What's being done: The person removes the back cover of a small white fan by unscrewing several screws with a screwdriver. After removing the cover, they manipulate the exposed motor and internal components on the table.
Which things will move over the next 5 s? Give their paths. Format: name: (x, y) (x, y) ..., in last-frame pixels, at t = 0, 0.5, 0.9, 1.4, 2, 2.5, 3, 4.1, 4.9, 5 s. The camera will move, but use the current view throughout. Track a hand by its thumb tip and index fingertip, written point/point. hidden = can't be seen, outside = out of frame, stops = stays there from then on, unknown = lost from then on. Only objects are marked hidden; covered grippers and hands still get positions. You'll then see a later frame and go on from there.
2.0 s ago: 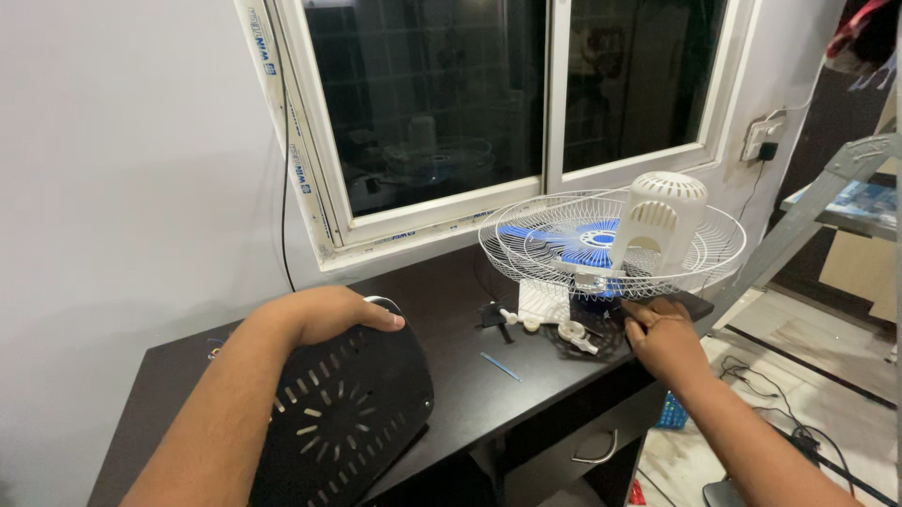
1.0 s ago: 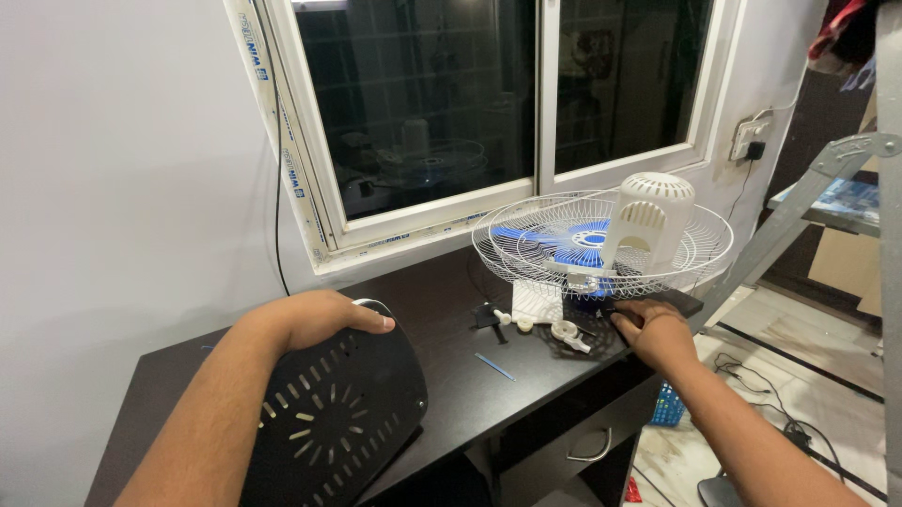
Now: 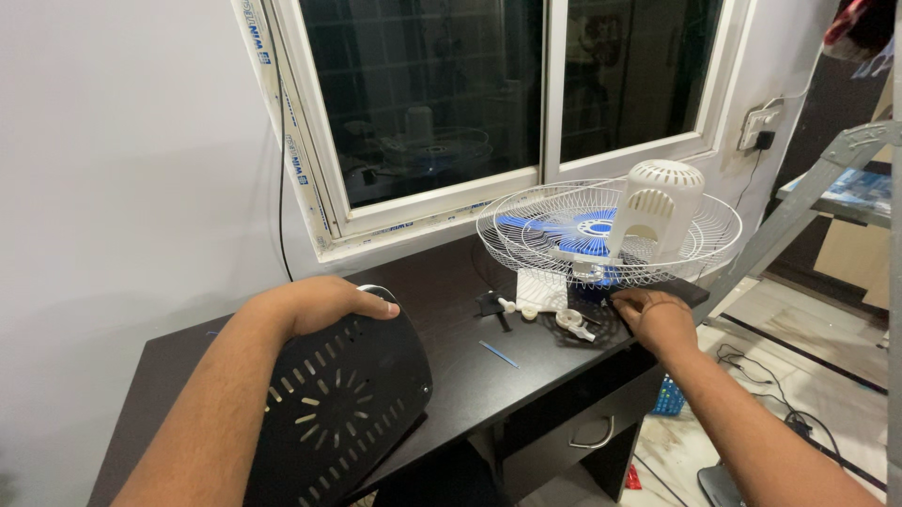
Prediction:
left hand: (393, 311)/(365, 321) (392, 312)/(368, 323) (393, 313)/(368, 318) (392, 316)/(365, 321) (387, 284)/(369, 314) (370, 273)/(345, 297) (212, 465)/(194, 445) (301, 463)/(280, 438) (322, 471)/(291, 445) (323, 471)/(291, 446)
right hand: (617, 305)/(618, 298) (627, 314)/(630, 312) (638, 343)/(642, 342) (560, 395)/(561, 394) (425, 346)/(420, 358) (424, 366)/(419, 369) (427, 362)/(429, 367) (452, 332)/(441, 328) stops

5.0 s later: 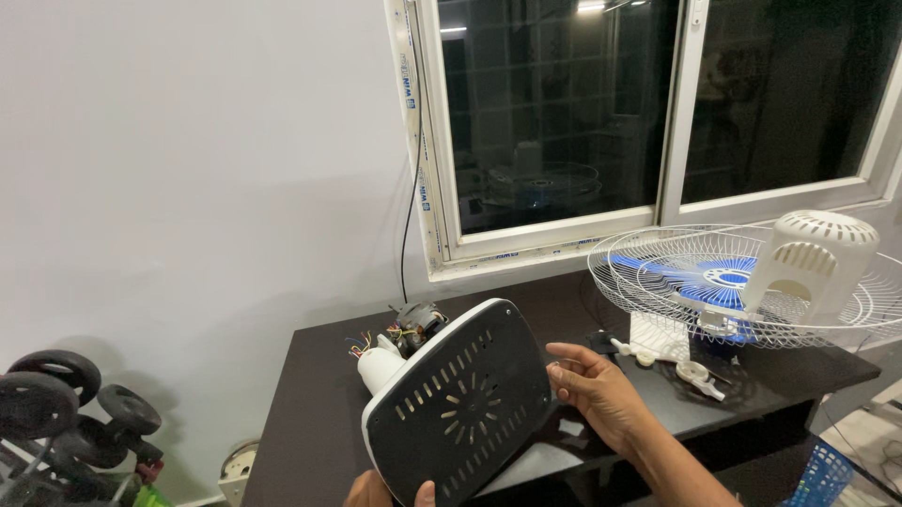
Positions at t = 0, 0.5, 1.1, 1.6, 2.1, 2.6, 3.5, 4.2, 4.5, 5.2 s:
white fan body with black base plate and motor: (448, 392) (423, 400) (381, 404) (338, 386) (382, 371) (319, 411) (372, 346) (393, 337) (400, 328) (399, 326)
left hand: (421, 478)/(393, 448) (374, 472)/(336, 446) (307, 474)/(277, 451) (316, 421)/(228, 417) (420, 364)/(359, 337) (445, 391)/(404, 348) (391, 404)/(381, 386) (339, 380)/(332, 339) (336, 379)/(309, 325) (455, 384)/(433, 345)
right hand: (554, 369)/(547, 352) (540, 393)/(528, 386) (542, 386)/(539, 381) (538, 381)/(546, 385) (547, 374)/(541, 378) (555, 372)/(547, 374) (556, 370)/(541, 368) (568, 371)/(550, 367) (570, 355)/(559, 371) (609, 348)/(610, 336)

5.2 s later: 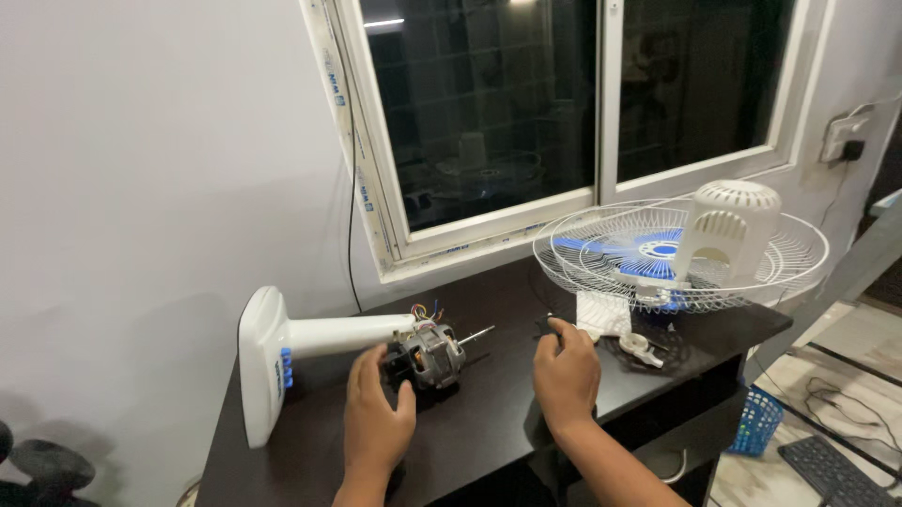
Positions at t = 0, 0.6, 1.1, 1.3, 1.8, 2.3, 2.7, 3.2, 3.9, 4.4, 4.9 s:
white oscillation pin with black gearbox cover: (547, 325) (557, 329) (461, 366) (461, 361) (411, 383) (405, 383) (405, 393) (396, 389) stops
left hand: (404, 387)/(378, 351) (400, 386)/(370, 365) (400, 398)/(372, 360) (399, 397)/(372, 362) (397, 389)/(399, 386) (395, 390)/(394, 389) (392, 388)/(385, 383) (383, 394)/(388, 375) (387, 397)/(388, 388) stops
right hand: (551, 334)/(553, 322) (562, 331)/(580, 338) (472, 390)/(481, 377) (466, 382)/(475, 372) (420, 401)/(427, 383) (410, 407)/(423, 397) (401, 417)/(422, 415) (398, 421)/(416, 415) (401, 428)/(425, 425) stops

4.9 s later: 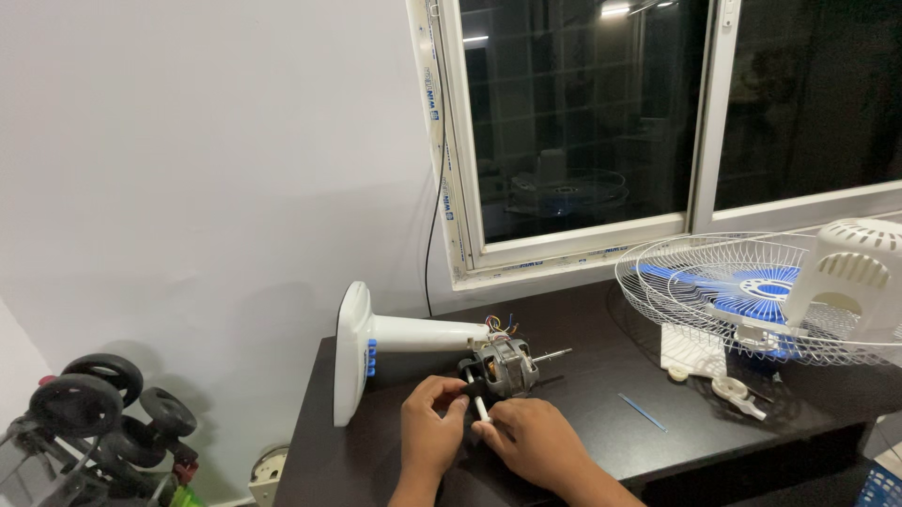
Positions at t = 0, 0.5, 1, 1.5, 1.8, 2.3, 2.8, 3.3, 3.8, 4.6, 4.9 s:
left hand: (463, 397)/(462, 386) (463, 395)/(463, 383) (463, 393)/(464, 381) (461, 395)/(464, 378) (460, 392)/(461, 378) (459, 389)/(457, 379) (459, 387)/(456, 365) (457, 388)/(454, 381) (464, 391)/(461, 383) (472, 387)/(470, 355) (472, 389)/(467, 349)
right hand: (476, 429)/(497, 434) (477, 425)/(501, 434) (478, 424)/(496, 426) (480, 423)/(494, 412) (481, 417)/(493, 396) (487, 408)/(490, 395) (482, 415)/(486, 400) (483, 414)/(486, 397) (483, 410)/(487, 396) (485, 399)/(496, 396) (484, 398)/(494, 396)

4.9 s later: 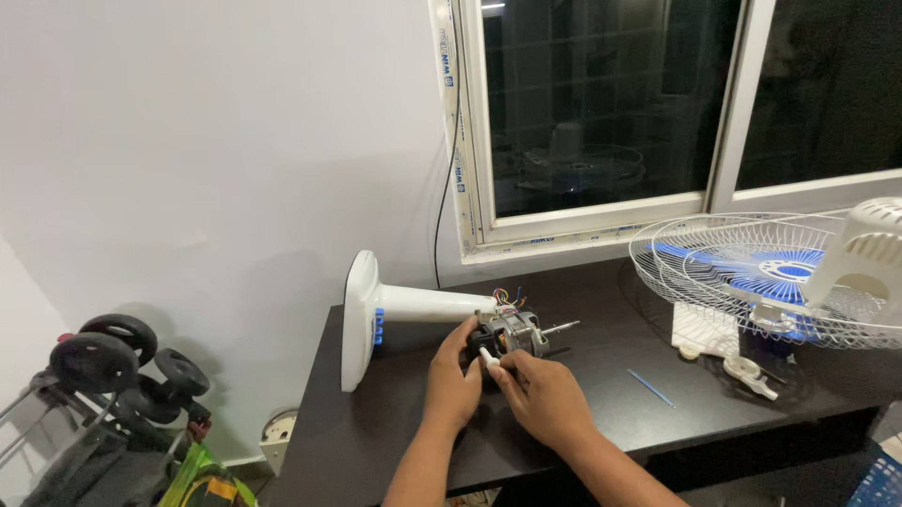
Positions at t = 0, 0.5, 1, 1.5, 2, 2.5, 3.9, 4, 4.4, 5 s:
left hand: (478, 360)/(475, 322) (480, 357)/(481, 328) (477, 363)/(483, 333) (479, 364)/(480, 334) (480, 365)/(481, 335) (481, 364)/(482, 331) (491, 374)/(483, 333) stops
right hand: (490, 369)/(500, 368) (553, 343)/(547, 321) (522, 344)/(526, 337) (495, 351)/(500, 343) (495, 351)/(501, 344) (496, 350)/(496, 342) (492, 349)/(497, 340) (495, 350)/(495, 337) (491, 347)/(497, 340) (500, 353)/(492, 341)

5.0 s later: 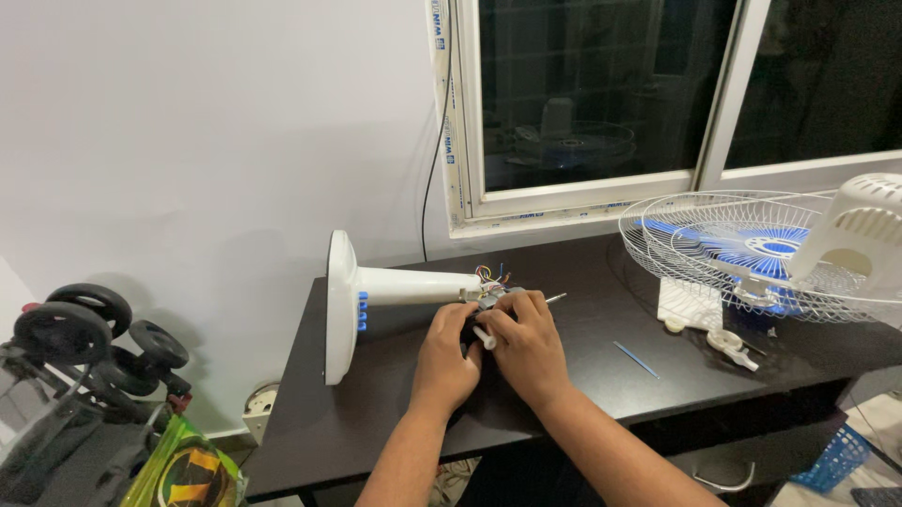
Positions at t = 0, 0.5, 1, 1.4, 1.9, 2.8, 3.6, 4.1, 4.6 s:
thin blue screwdriver: (636, 359) (636, 359) (636, 359) (636, 359) (638, 389) (515, 305) (494, 313) (495, 317) (490, 322)
left hand: (479, 343)/(474, 302) (473, 340)/(472, 303) (472, 343)/(468, 305) (474, 345)/(466, 307) (474, 346)/(463, 304) (468, 342)/(455, 300) (468, 341)/(463, 310) stops
right hand: (491, 327)/(483, 315) (484, 321)/(489, 313) (484, 323)/(490, 317) (563, 373)/(553, 352) (655, 430)/(656, 398) (531, 311)/(525, 299) (498, 330)/(498, 317) stops

